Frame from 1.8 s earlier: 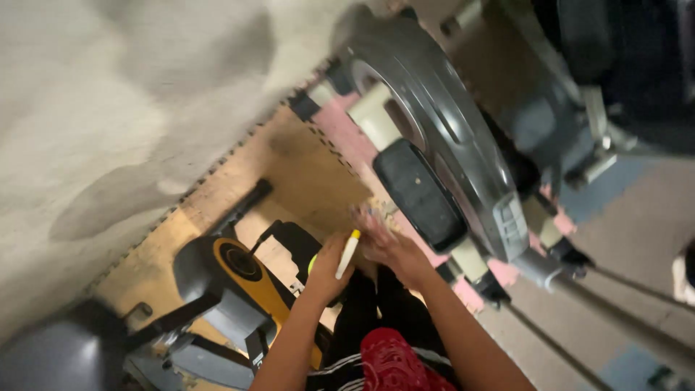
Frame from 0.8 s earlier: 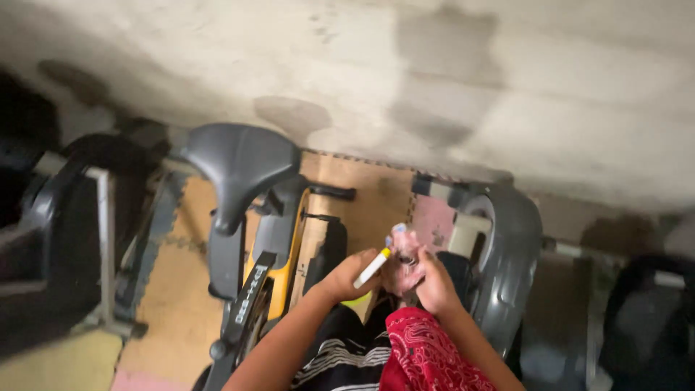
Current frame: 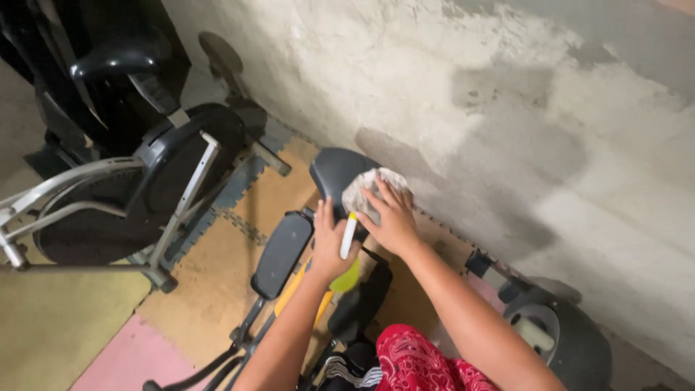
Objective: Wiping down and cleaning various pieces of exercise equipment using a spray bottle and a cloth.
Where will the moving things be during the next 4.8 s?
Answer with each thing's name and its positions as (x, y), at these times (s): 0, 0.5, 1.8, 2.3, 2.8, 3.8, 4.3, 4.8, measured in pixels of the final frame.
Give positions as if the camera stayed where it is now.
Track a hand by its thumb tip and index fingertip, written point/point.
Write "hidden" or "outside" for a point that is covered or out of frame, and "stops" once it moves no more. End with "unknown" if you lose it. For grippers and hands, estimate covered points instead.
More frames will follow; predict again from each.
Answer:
yellow-green spray bottle with white trigger head: (346, 256) (356, 255) (377, 250) (364, 257) (367, 251) (383, 245) (396, 256) (386, 263)
pink and white patterned cloth: (375, 192) (369, 182) (391, 182) (404, 196) (376, 175) (386, 177) (342, 191) (348, 187)
left hand: (355, 242)/(350, 220) (365, 245)/(359, 224) (384, 244)/(371, 227) (374, 249)/(361, 228) (373, 244)/(362, 224) (384, 235)/(368, 230) (396, 244)/(377, 238) (384, 251)/(365, 244)
right hand: (360, 213)/(363, 186) (359, 198)/(348, 175) (397, 193)/(376, 183) (410, 211)/(388, 199) (372, 194)/(353, 176) (400, 195)/(376, 190) (347, 221)/(322, 220) (358, 211)/(338, 209)

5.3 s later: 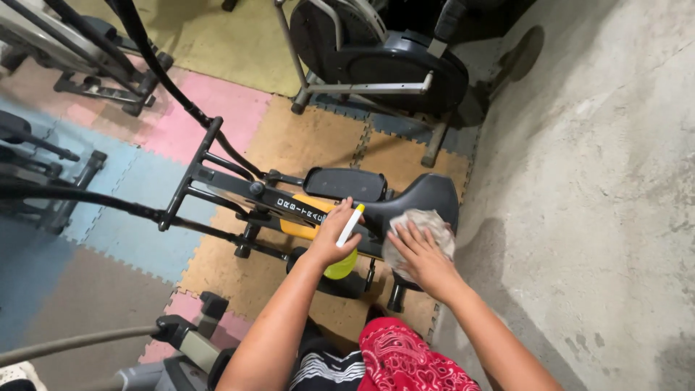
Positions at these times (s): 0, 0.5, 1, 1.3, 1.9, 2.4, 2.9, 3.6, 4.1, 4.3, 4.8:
yellow-green spray bottle with white trigger head: (344, 245) (343, 240) (347, 235) (350, 233) (347, 234) (337, 240) (327, 225) (325, 225) (327, 227) stops
pink and white patterned cloth: (418, 240) (380, 199) (433, 210) (427, 193) (389, 194) (434, 226) (427, 256) (380, 223) (433, 214) (382, 199) (403, 185)
left hand: (357, 234)/(359, 219) (354, 230)/(351, 201) (359, 230)/(352, 199) (360, 231)/(353, 199) (358, 233)/(353, 201) (349, 234)/(349, 208) (340, 233)/(347, 206) (336, 235)/(345, 206) (338, 231)/(343, 202) (338, 232)/(343, 193) (343, 230)/(343, 190)
right hand: (402, 266)/(391, 234) (354, 216)/(362, 200) (415, 241)/(412, 206) (400, 214)/(398, 190) (362, 194)/(367, 194) (407, 237)/(414, 211) (398, 260)/(419, 239) (357, 236)/(371, 212) (405, 207)/(423, 191) (362, 208)/(363, 188) (376, 191)/(383, 173)

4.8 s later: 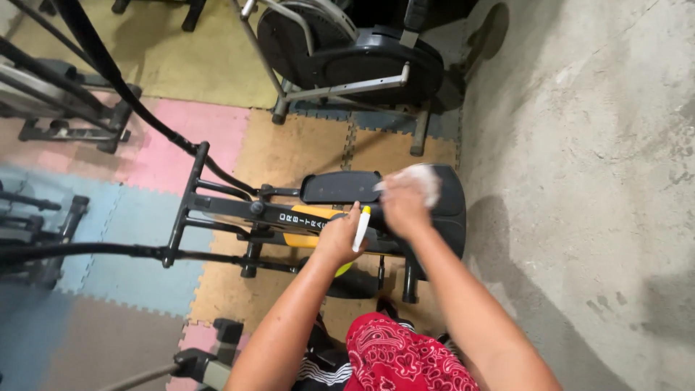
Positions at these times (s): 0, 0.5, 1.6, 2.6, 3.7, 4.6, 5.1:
yellow-green spray bottle with white trigger head: (352, 242) (349, 257) (301, 305) (302, 275) (313, 229) stops
pink and white patterned cloth: (413, 186) (432, 222) (335, 305) (358, 243) (344, 208) (332, 209) (341, 208)
left hand: (363, 241)/(356, 201) (360, 254)/(357, 221) (322, 315)/(323, 306) (307, 278)/(314, 259) (318, 232)/(318, 208) stops
right hand: (388, 195)/(390, 177) (404, 248)/(410, 213) (347, 301)/(340, 293) (346, 254)/(354, 243) (339, 213)/(336, 203) (333, 208)/(330, 203) (341, 212)/(338, 208)

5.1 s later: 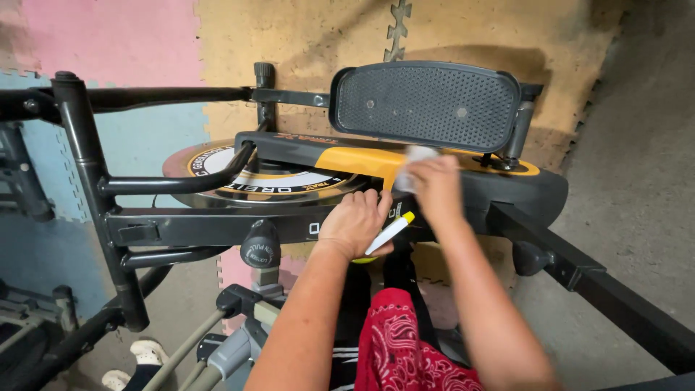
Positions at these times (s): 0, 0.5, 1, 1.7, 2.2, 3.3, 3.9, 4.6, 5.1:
yellow-green spray bottle with white trigger head: (378, 238) (378, 241) (376, 273) (309, 136) (286, 140) (341, 184) (321, 178) (316, 174) (318, 181)
pink and white patterned cloth: (416, 168) (427, 185) (447, 250) (437, 246) (451, 231) (442, 126) (388, 97) (429, 84) (359, 109)
left hand: (387, 247)/(379, 194) (390, 248)/(391, 197) (388, 275)/(412, 253) (352, 152)/(355, 146) (321, 151)/(329, 136) (359, 175)/(336, 131) (335, 201)/(321, 148) (326, 192)/(317, 146) (332, 207)/(319, 148)
right hand: (414, 178)/(410, 169) (435, 178)/(430, 161) (474, 251)/(457, 224) (464, 244)/(448, 220) (484, 227)/(470, 204) (456, 129)/(455, 119) (382, 121)/(382, 81) (430, 84)/(441, 98) (363, 111)/(362, 98)

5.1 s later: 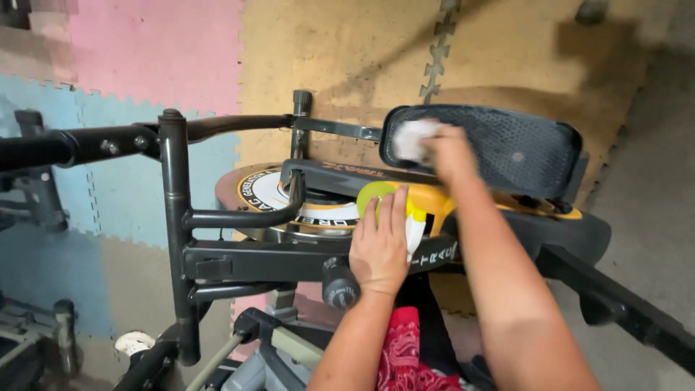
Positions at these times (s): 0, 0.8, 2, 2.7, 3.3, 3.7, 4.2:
pink and white patterned cloth: (415, 139) (396, 137) (461, 102) (417, 150) (485, 161) (424, 130) (488, 124)
left hand: (400, 237)/(399, 181) (400, 229)/(400, 178) (414, 228)/(401, 183) (420, 229)/(405, 183) (420, 232)/(407, 182) (420, 225)/(405, 180) (413, 224)/(401, 179)
right hand: (420, 141)/(418, 129) (393, 148)/(395, 138) (470, 101)/(484, 101) (430, 161)/(423, 157) (496, 165)/(508, 164) (433, 134)/(436, 142) (468, 144)/(489, 125)

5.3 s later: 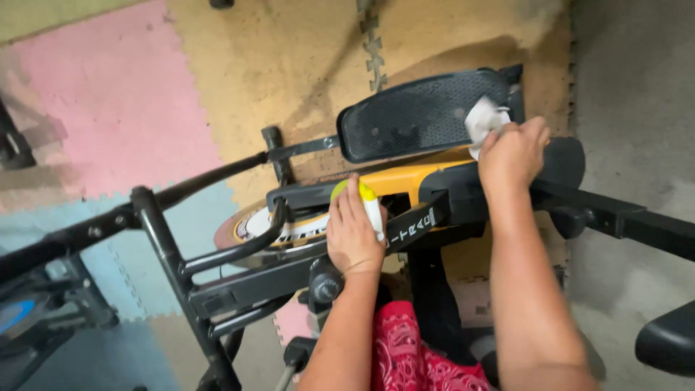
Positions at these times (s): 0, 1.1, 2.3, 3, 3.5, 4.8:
yellow-green spray bottle with white trigger head: (361, 202) (376, 205) (372, 214) (369, 211) (369, 206) (344, 198)
pink and white patterned cloth: (488, 124) (520, 93) (500, 210) (439, 224) (467, 231) (401, 173)
left hand: (379, 207)/(351, 176) (381, 204)/(359, 177) (379, 208)/(355, 180) (375, 205)/(352, 176) (378, 202)/(349, 172) (355, 205)/(339, 173)
right hand: (491, 138)/(503, 133) (511, 118)/(518, 90) (482, 248)/(481, 212) (431, 229)/(449, 214) (464, 243)/(468, 223) (409, 180)/(396, 166)

